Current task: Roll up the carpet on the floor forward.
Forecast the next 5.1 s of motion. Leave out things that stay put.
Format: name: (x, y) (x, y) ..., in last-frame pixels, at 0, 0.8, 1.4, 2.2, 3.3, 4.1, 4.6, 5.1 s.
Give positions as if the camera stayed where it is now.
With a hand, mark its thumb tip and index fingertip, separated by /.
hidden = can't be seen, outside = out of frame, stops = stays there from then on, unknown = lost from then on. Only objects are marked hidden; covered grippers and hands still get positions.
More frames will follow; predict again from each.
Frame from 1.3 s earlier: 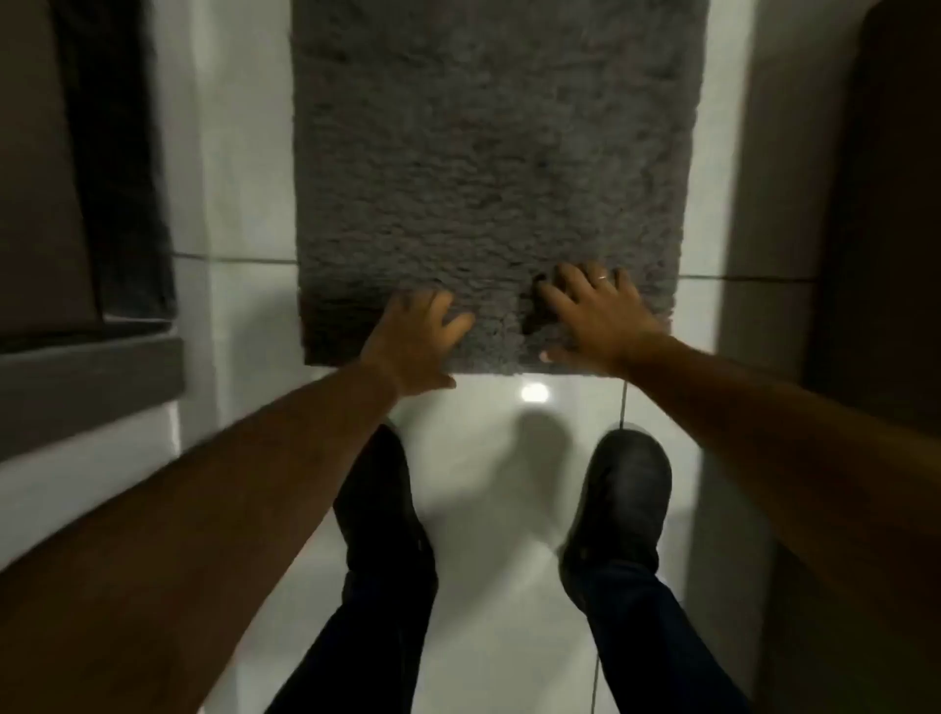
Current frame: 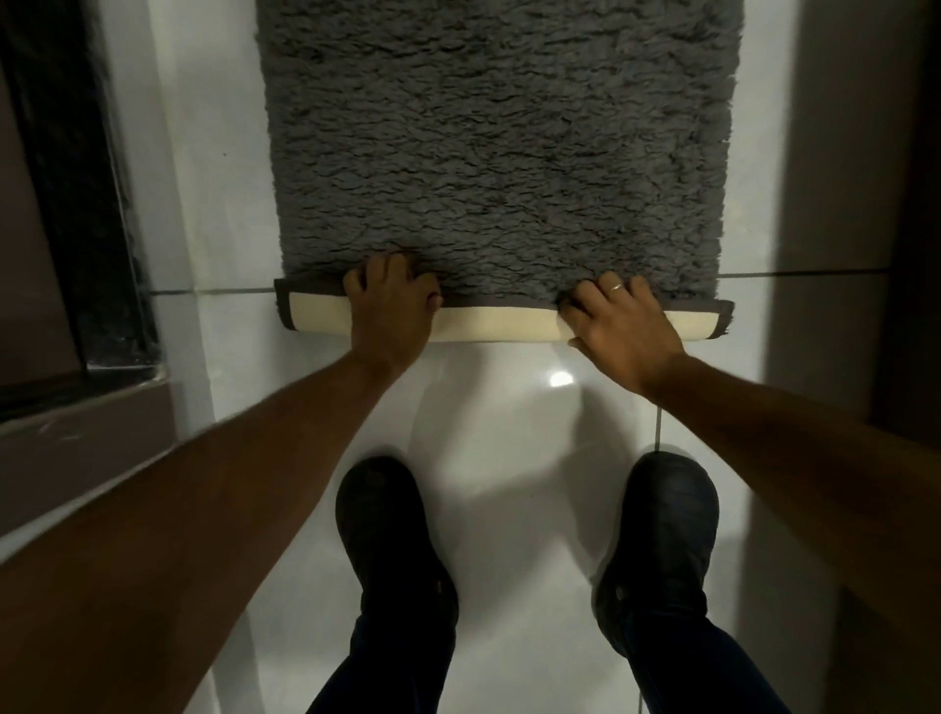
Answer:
gray shaggy carpet with cream backing: (500, 174) (502, 183) (500, 188) (491, 185) (471, 169) (460, 164) (473, 263) (478, 222)
left hand: (428, 299)/(421, 294) (437, 376)/(447, 352) (452, 364)/(429, 302) (456, 393)/(445, 319) (441, 369)/(431, 307) (431, 330)/(426, 260) (443, 449)/(440, 337) (445, 355)/(427, 235)
right hand: (588, 341)/(582, 304) (577, 364)/(572, 349) (573, 323)/(576, 278) (578, 343)/(574, 303) (579, 371)/(569, 311) (580, 330)/(582, 253) (577, 394)/(554, 312) (546, 290)/(589, 163)

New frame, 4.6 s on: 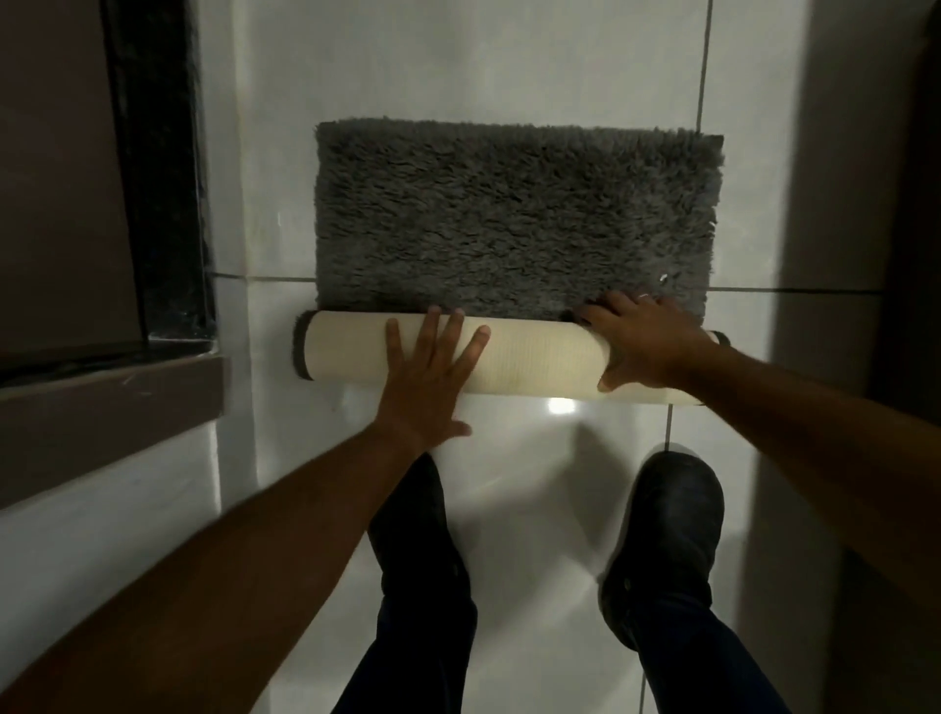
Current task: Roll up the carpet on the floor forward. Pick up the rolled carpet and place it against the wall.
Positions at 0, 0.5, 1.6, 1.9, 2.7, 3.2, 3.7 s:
gray shaggy carpet with cream backing: (515, 258) (521, 223) (521, 324) (520, 341) hidden hidden hidden
left hand: (470, 432)/(475, 327) (479, 344)/(471, 233) (460, 357)/(474, 252) (460, 375)/(458, 301) unknown
right hand: (598, 385)/(579, 311) (576, 287)/(619, 178) (575, 361)/(557, 253) (490, 365)/(494, 246) unknown

